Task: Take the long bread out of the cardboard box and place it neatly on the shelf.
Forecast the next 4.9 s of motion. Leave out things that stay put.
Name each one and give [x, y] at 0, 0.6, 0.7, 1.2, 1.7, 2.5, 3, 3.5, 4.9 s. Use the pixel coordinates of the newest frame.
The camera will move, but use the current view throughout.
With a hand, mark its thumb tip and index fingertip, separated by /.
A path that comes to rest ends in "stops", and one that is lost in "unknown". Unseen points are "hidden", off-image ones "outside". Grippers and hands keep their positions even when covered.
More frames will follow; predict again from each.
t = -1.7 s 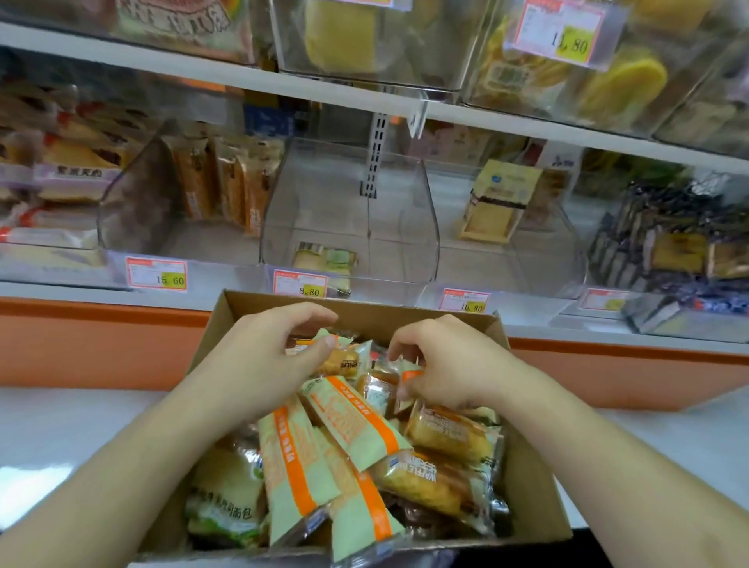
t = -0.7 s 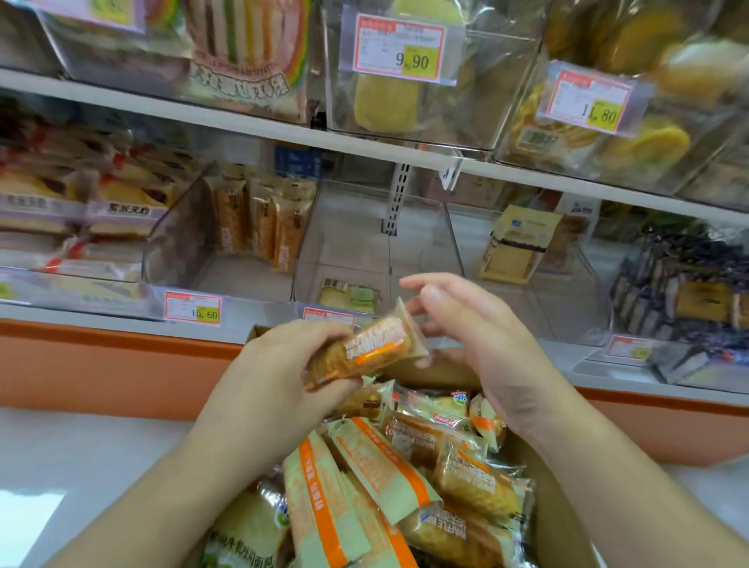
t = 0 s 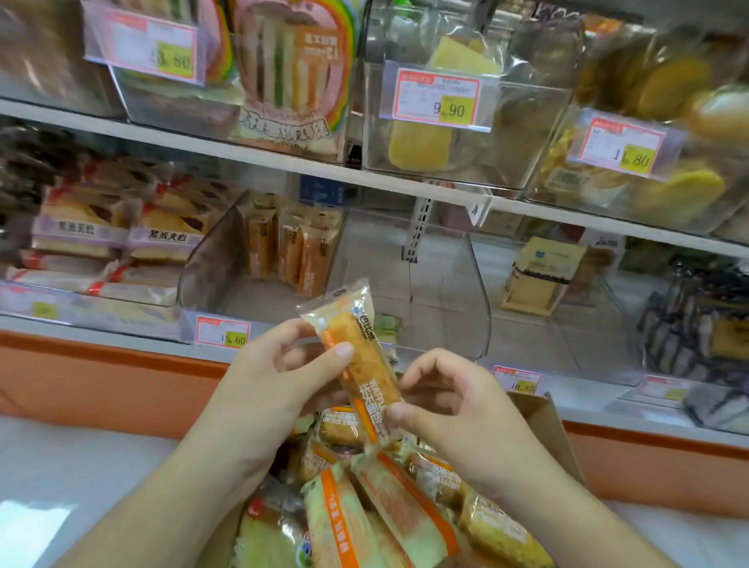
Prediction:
long bread in orange-striped wrapper: [357, 363] [259, 258] [264, 252] [281, 262] stops
long bread in orange-striped wrapper: [407, 504] hidden hidden hidden hidden [399, 512] [402, 479] [402, 376] [250, 253]
left hand: [346, 353]/[350, 332] [219, 267]/[207, 233] [211, 286]/[202, 250] [209, 291]/[191, 241] [204, 283]/[182, 232] [328, 406]/[341, 362] [375, 433]/[387, 403] [374, 420]/[374, 400] [199, 291]/[188, 236]
right hand: [388, 415]/[408, 391] [262, 253]/[266, 222] [263, 245]/[268, 227] [282, 251]/[286, 229] [277, 252]/[288, 225] [403, 524]/[363, 466] [440, 481]/[412, 462] [456, 368]/[439, 357] [257, 250]/[253, 225]

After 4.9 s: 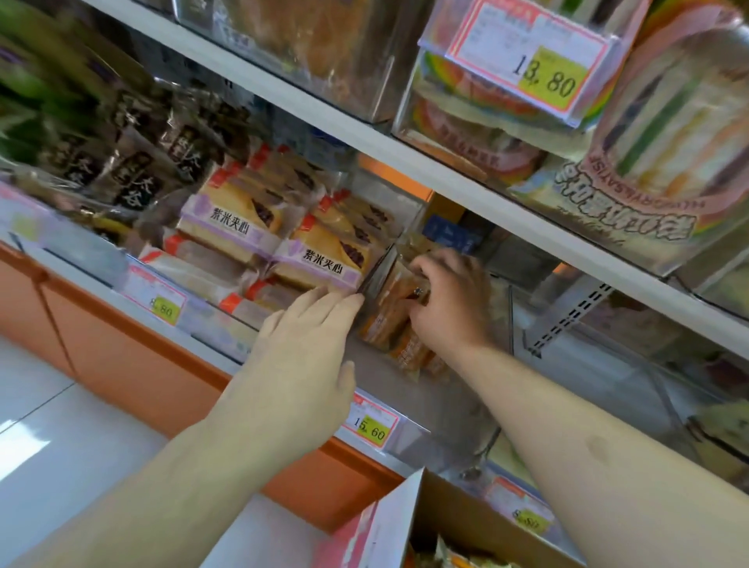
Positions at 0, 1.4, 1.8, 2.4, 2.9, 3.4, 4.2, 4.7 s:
long bread in orange-striped wrapper: hidden outside outside outside [550, 459] [460, 346] [458, 365] [458, 365]
left hand: [354, 353]/[363, 279] outside outside outside [509, 504]/[523, 420] [356, 385]/[359, 303] [442, 449]/[456, 370] outside
right hand: [405, 303]/[410, 274] outside outside outside [596, 479]/[637, 457] [466, 337]/[490, 304] [557, 512]/[563, 447] outside

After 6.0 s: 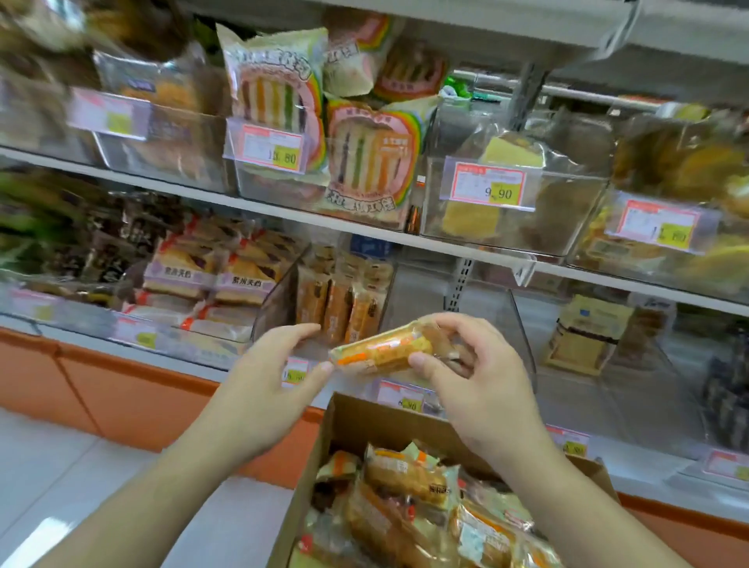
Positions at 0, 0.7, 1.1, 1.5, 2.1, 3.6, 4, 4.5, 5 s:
long bread in orange-striped wrapper: [386, 348] [329, 321] stops
long bread in orange-striped wrapper: [386, 527] [386, 527] [386, 527] [386, 527] [362, 516] [303, 298] [298, 315] [304, 312] [304, 312]
left hand: [329, 365]/[322, 320] [282, 338]/[263, 294] [282, 339]/[262, 296] [315, 352]/[311, 315] [363, 433]/[369, 409] [265, 351]/[264, 305] [261, 346]/[265, 304] [262, 331]/[262, 287] [355, 379]/[362, 338]
right hand: [413, 358]/[419, 328] [325, 305]/[335, 290] [324, 304]/[334, 283] [360, 357]/[366, 324] [372, 541]/[370, 502] [309, 288]/[316, 272] [299, 297]/[302, 282] [310, 301]/[316, 272] [455, 441]/[454, 418]

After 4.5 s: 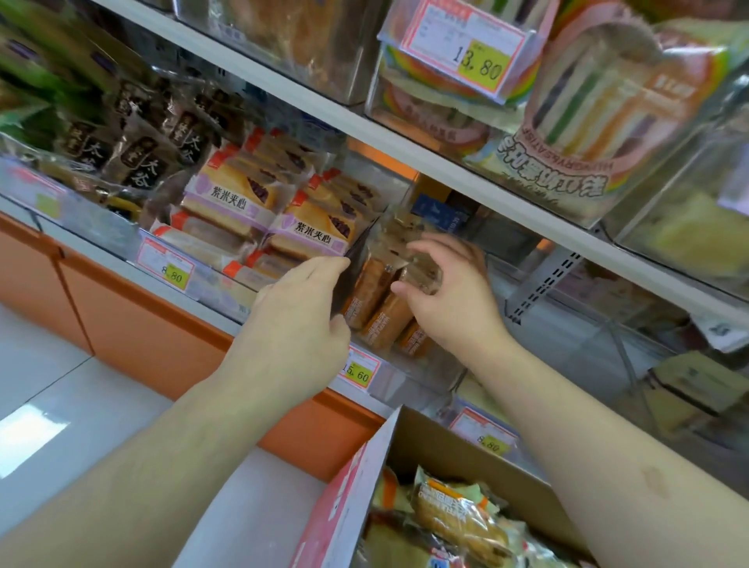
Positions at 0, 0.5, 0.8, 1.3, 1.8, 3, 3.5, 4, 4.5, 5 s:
long bread in orange-striped wrapper: outside outside outside outside [563, 495] [440, 316] [431, 325] [427, 344] stops
left hand: [337, 311]/[347, 251] [481, 427]/[493, 367] [565, 562]/[572, 505] outside [536, 488]/[533, 501] [383, 372]/[386, 321] [394, 368]/[396, 327] [431, 396]/[436, 345] outside/[569, 555] outside
right hand: [396, 281]/[408, 245] [573, 527]/[573, 494] outside outside/[589, 545] [710, 541]/[671, 548] [451, 301]/[473, 298] [437, 311]/[453, 289] [498, 391]/[506, 348] outside outside

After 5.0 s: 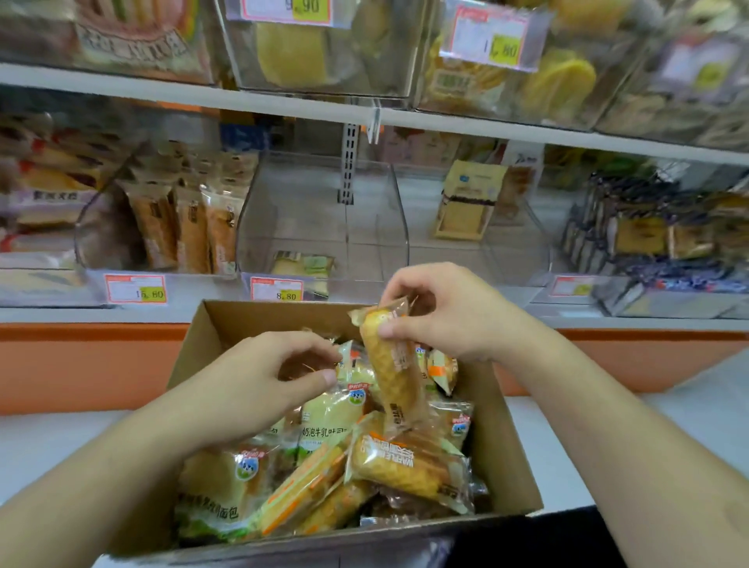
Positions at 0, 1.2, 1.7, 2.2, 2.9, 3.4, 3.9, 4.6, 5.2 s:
long bread in orange-striped wrapper: [393, 365] [168, 256] [160, 233] [173, 236] [183, 239] stops
long bread in orange-striped wrapper: [307, 362] [307, 362] [307, 362] [307, 362] [307, 362] [307, 362] [316, 360] [286, 322] [173, 212]
left hand: [337, 373]/[345, 357] [171, 270]/[175, 218] [117, 278]/[119, 246] [115, 272]/[121, 246] [116, 268]/[124, 238] [199, 302]/[204, 276] [289, 348]/[294, 320] [275, 343]/[276, 299] [139, 246]/[116, 198]
right hand: [377, 329]/[388, 314] [173, 261]/[146, 198] [161, 232]/[159, 204] [167, 229]/[172, 188] [162, 225]/[175, 188] [294, 306]/[293, 292] [334, 370]/[346, 335] [311, 307]/[293, 278] [162, 203]/[159, 172]

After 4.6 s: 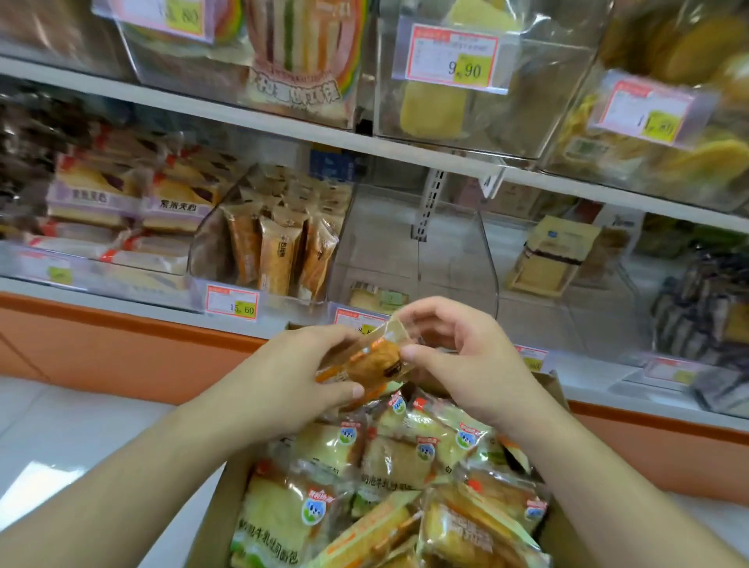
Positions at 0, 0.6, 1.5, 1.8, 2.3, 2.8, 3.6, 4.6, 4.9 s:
long bread in orange-striped wrapper: [369, 361] [290, 240] [248, 251] [248, 248] [245, 233] stops
long bread in orange-striped wrapper: [515, 435] [515, 435] [515, 435] [515, 435] [515, 435] [516, 432] [435, 365] [268, 271] [278, 247]
left hand: [367, 387]/[372, 340] [256, 269]/[243, 221] [196, 261]/[196, 228] [194, 255]/[193, 212] [299, 300]/[315, 258] [409, 383]/[429, 346] [413, 399]/[426, 366] [265, 272]/[266, 234] [280, 263]/[276, 219]
right hand: [407, 355]/[397, 324] [291, 234]/[296, 206] [236, 243]/[247, 216] [249, 245]/[258, 208] [456, 335]/[459, 308] [527, 447]/[505, 423] [509, 309]/[467, 335] [274, 314]/[289, 300] [270, 245]/[261, 194]

